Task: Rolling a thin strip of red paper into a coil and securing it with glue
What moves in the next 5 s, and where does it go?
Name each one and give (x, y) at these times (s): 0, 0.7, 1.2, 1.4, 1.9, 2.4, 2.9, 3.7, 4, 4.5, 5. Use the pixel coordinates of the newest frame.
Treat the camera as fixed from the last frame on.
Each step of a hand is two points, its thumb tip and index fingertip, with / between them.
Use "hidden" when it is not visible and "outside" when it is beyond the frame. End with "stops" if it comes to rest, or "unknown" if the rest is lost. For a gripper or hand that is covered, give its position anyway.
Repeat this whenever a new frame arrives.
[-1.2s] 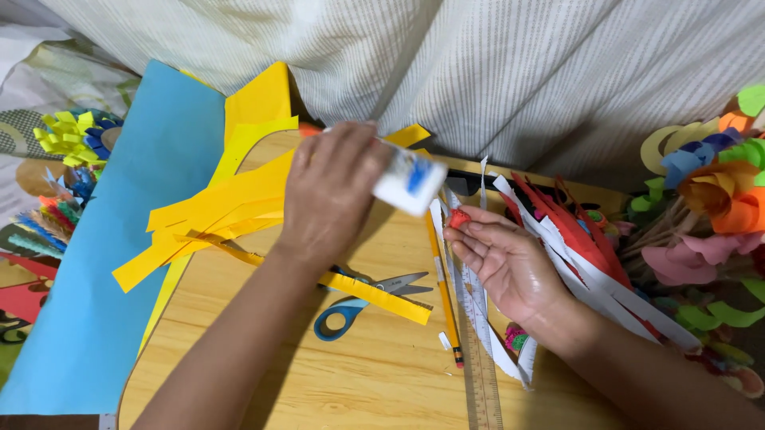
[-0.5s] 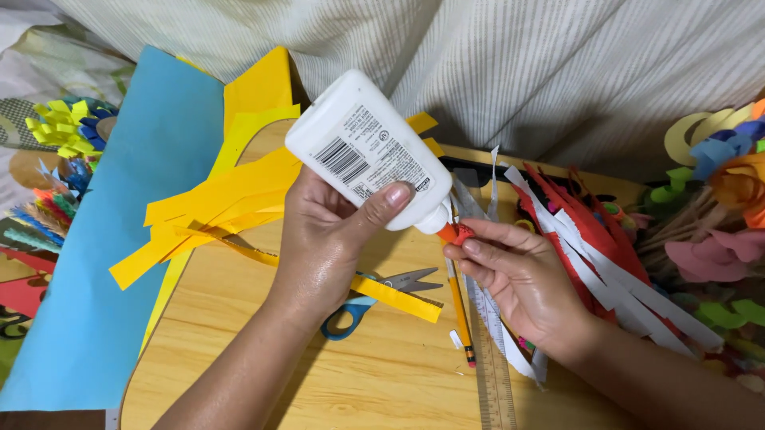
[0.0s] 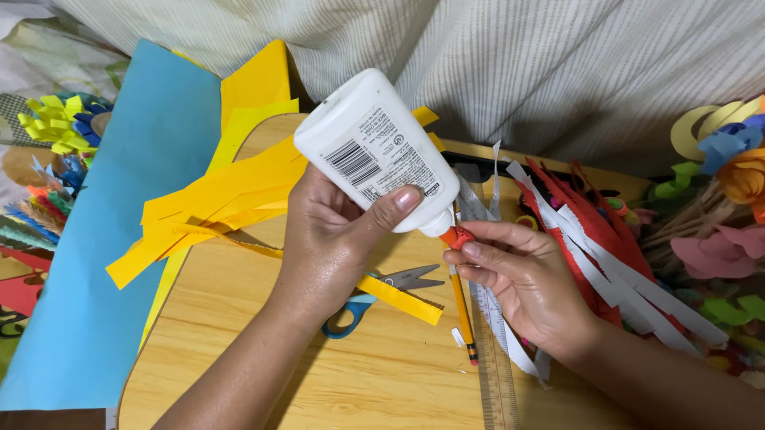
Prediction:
white glue bottle with orange cap: (377, 153) (381, 154) (382, 155) (386, 157) (369, 147) (373, 152) (373, 152) (395, 135) (428, 161) (417, 158) (423, 163)
small red paper coil: (461, 238) (461, 241) (460, 242) (461, 241) (462, 236) (467, 236) (466, 238) (473, 226) (480, 224) stops
left hand: (413, 196)/(391, 163) (416, 198)/(397, 162) (416, 199)/(396, 163) (422, 204)/(404, 166) (408, 192)/(393, 161) (408, 192)/(388, 161) (408, 195)/(389, 163) (397, 180)/(428, 180) (422, 195)/(448, 179) (423, 198)/(446, 169) (425, 211)/(450, 187)
right hand: (469, 251)/(462, 226) (468, 254)/(462, 229) (469, 254)/(462, 231) (469, 253)/(463, 231) (469, 248)/(462, 227) (475, 249)/(468, 225) (473, 251)/(467, 228) (487, 227)/(480, 217) (490, 230)/(487, 207) (485, 235)/(475, 209) (491, 236)/(478, 216)

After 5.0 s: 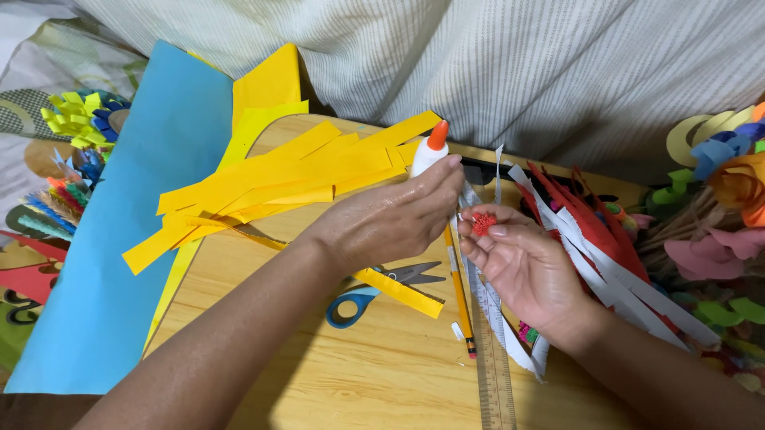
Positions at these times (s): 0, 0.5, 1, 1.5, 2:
small red paper coil: (482, 222) (480, 223) (483, 223) (475, 239) (459, 247)
fringed yellow paper strip: (366, 276) (366, 276) (316, 251) (274, 253) (283, 251)
left hand: (428, 207)/(452, 185) (426, 215)/(449, 190) (415, 288)/(414, 273) (414, 234)/(401, 233) (402, 255)/(402, 244)
right hand: (491, 232)/(478, 214) (490, 232)/(478, 210) (492, 235)/(480, 211) (483, 256)/(473, 224) (473, 260)/(457, 230)

